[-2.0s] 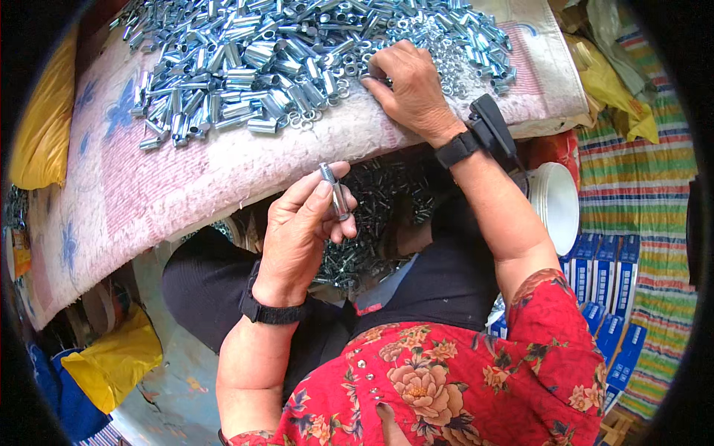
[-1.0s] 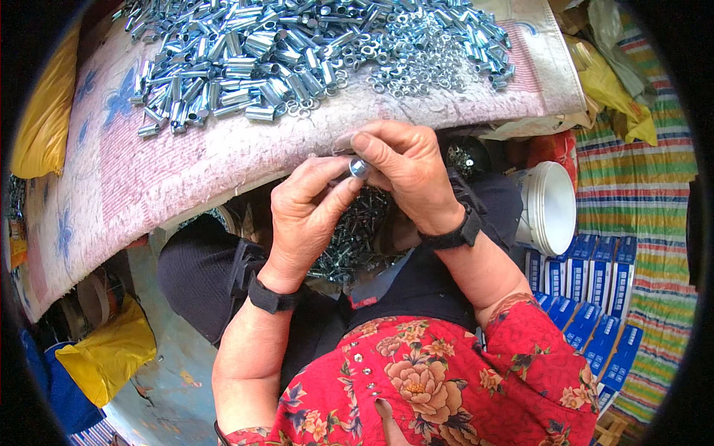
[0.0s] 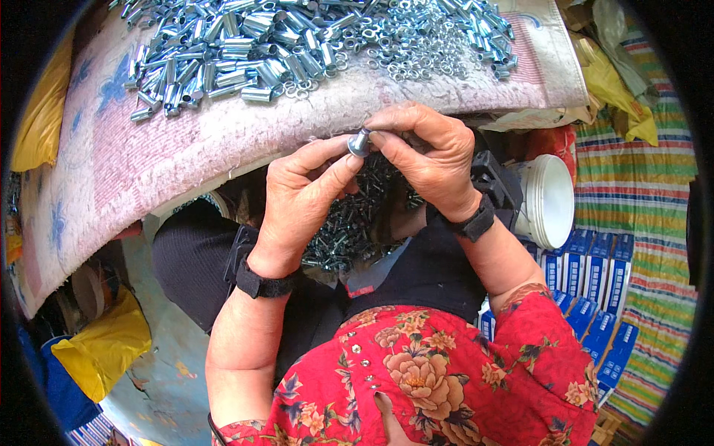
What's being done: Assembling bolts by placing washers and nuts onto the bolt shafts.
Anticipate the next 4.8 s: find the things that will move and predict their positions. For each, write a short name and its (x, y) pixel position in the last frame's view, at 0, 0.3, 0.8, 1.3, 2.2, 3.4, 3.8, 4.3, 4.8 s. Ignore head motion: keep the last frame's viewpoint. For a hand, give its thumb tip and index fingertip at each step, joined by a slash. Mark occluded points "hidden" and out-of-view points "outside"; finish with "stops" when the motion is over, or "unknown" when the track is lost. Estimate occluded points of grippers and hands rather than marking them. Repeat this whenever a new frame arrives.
silver bolt with sleeve: (359, 144) (356, 137) (357, 139) (354, 141) (352, 145) (310, 136) (365, 183) hidden hidden
left hand: (359, 163)/(360, 143) (355, 158)/(360, 142) (359, 159)/(359, 139) (352, 157)/(354, 137) (352, 161)/(353, 139) (310, 157)/(320, 142) (354, 200)/(352, 184) (213, 87)/(199, 74) (168, 114)/(171, 105)
right hand: (378, 139)/(372, 125) (376, 124)/(368, 110) (362, 138)/(365, 91) (388, 61)/(397, 52) (374, 139)/(363, 117) (349, 232)/(321, 191) (363, 190)/(372, 180) (369, 183)/(381, 182) (268, 93)/(269, 86)

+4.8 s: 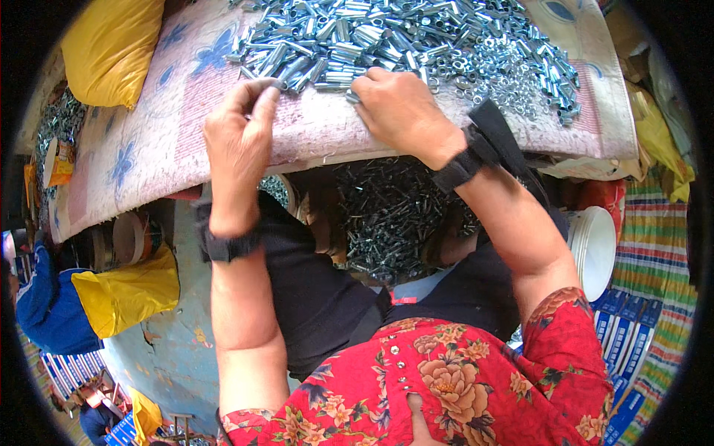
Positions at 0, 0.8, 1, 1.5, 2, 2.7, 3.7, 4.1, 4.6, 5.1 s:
silver bolt with sleeve: (274, 85) (444, 182) (455, 192) (450, 202) (446, 209) (438, 158) (445, 176) (452, 158) (452, 157) (391, 102)
left hand: (274, 94)/(277, 87) (432, 195)/(437, 162) (447, 207)/(454, 191) (447, 203)/(450, 191) (436, 219)/(431, 209) (437, 163)/(449, 171) (444, 189)/(433, 192) (450, 170)/(454, 177) (454, 172)/(460, 173) (391, 118)/(405, 109)
right hand: (363, 100)/(365, 94) (443, 176)/(453, 162) (442, 184)/(458, 178) (368, 282)/(362, 261) (364, 274)/(367, 258) (400, 270)/(411, 261) (416, 252)/(426, 247) (416, 264)/(425, 250) (412, 279)/(420, 272) (471, 92)/(467, 84)

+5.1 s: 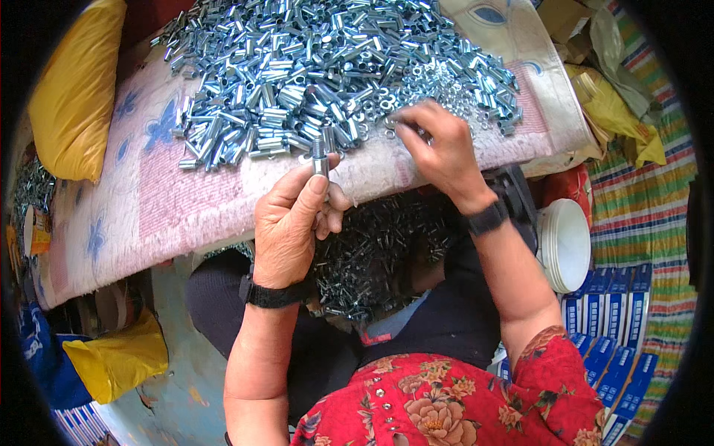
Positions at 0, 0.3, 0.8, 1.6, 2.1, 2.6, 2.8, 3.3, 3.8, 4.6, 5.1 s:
silver bolt with sleeve: (320, 162) (312, 162) (353, 163) (320, 168) (319, 170) (325, 170) (333, 175) (358, 183) (377, 189) (361, 184) (364, 183)
flat silver washer: hidden hidden hidden hidden hidden hidden hidden (393, 117) (385, 180) (361, 185) (364, 185)
left hand: (321, 180)/(336, 165) (304, 169)/(316, 151) (346, 178)/(355, 161) (315, 185)/(323, 165) (314, 186)/(323, 167) (320, 187)/(329, 167) (327, 193)/(335, 175) (353, 199)/(361, 180) (373, 205)/(375, 182) (358, 198)/(366, 187) (357, 198)/(366, 187)
right hand: (402, 129)/(397, 122) (379, 104)/(367, 95) (419, 125)/(412, 101) (400, 127)/(400, 119) (398, 115)/(403, 113) (392, 137)/(397, 130) (392, 136)/(397, 129) (391, 125)/(386, 116) (387, 165)/(369, 169) (407, 149)/(405, 135) (430, 90)/(438, 74)

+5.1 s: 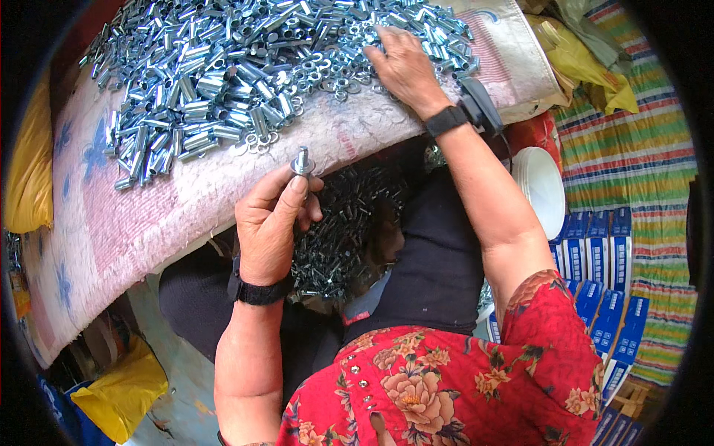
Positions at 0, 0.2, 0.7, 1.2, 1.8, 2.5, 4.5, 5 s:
silver bolt with sleeve: (302, 164) (300, 163) (297, 163) (300, 163) (314, 174) (318, 184) hidden hidden
flat silver washer: (302, 166) (300, 165) (297, 164) (299, 165) (314, 174) (317, 186) hidden hidden
left hand: (297, 183)/(306, 167) (296, 181)/(307, 165) (296, 181)/(305, 167) (299, 182)/(307, 167) (315, 190)/(321, 174) (314, 203)/(321, 181) (264, 195)/(278, 188) (256, 185)/(273, 179)
right hand: (369, 47)/(376, 29) (338, 63)/(335, 42) (369, 63)/(362, 51) (345, 87)/(343, 76) (318, 170)/(331, 150) (319, 184)/(321, 166) (293, 194)/(296, 184) (296, 50)/(307, 36)

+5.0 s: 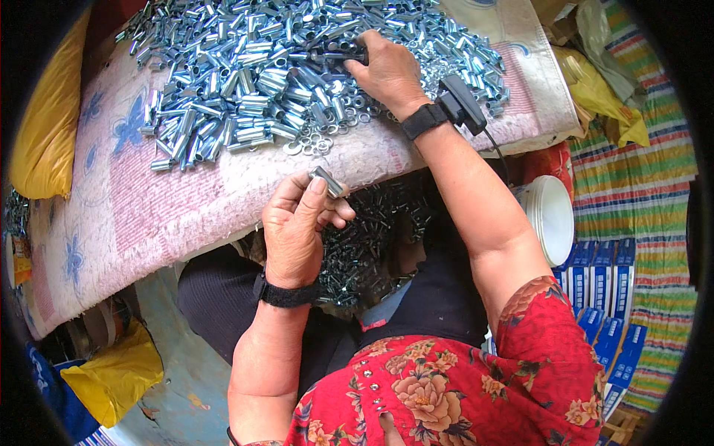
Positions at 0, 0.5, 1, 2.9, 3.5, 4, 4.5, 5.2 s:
silver bolt with sleeve: (327, 182) (301, 187) (388, 210) (375, 199) (375, 197) (376, 196) (388, 179) (382, 177)
flat silver washer: hidden hidden hidden hidden hidden (404, 98) (401, 165) (381, 178)
left hand: (315, 183)/(330, 181) (296, 186)/(295, 167) (350, 185)/(360, 177) (368, 201)/(381, 186) unknown
right hand: (354, 61)/(366, 49) (369, 126)/(373, 120) (427, 252)/(435, 245) (401, 129)/(404, 116) (397, 112)/(395, 107) (404, 104)/(401, 98) (406, 162)/(394, 150) (412, 138)/(414, 122)

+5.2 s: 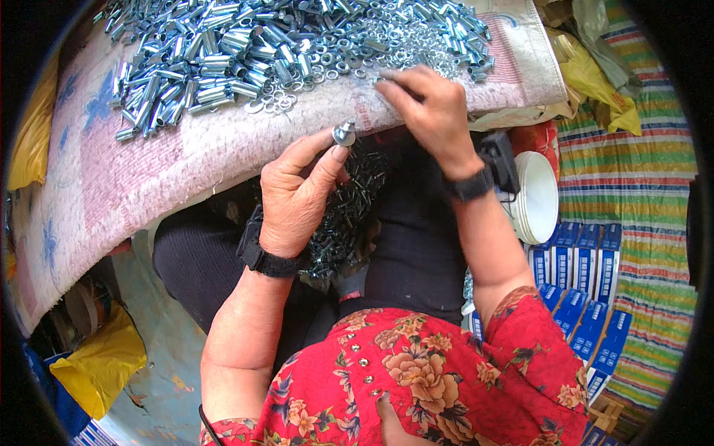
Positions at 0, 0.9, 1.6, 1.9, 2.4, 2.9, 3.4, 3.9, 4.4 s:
silver bolt with sleeve: (345, 135) (314, 118) (340, 129) (345, 145) (355, 160) (363, 185) (360, 190) (369, 171) (326, 178)
flat silver washer: (344, 136) (313, 115) (339, 130) (345, 145) (355, 160) (363, 185) (358, 190) (366, 174) (321, 179)
small silver hex nut: hidden hidden hidden hidden (369, 147) (368, 184) (364, 193) (379, 164) (334, 174)
left hand: (343, 155)/(345, 135) (314, 129)/(327, 118) (335, 148)/(336, 127) (343, 160)/(344, 140) (343, 173)/(357, 155) (352, 192)/(368, 188) (350, 198)/(367, 191) (341, 183)/(348, 164) (321, 184)/(330, 182)
right hand: (380, 96)/(382, 80) (336, 115)/(316, 98) (353, 127)/(346, 111) (348, 137)/(378, 130) (371, 157)/(358, 143) (381, 189)/(374, 168) (378, 196)/(372, 176) (379, 144)/(340, 113) (342, 184)/(339, 163)

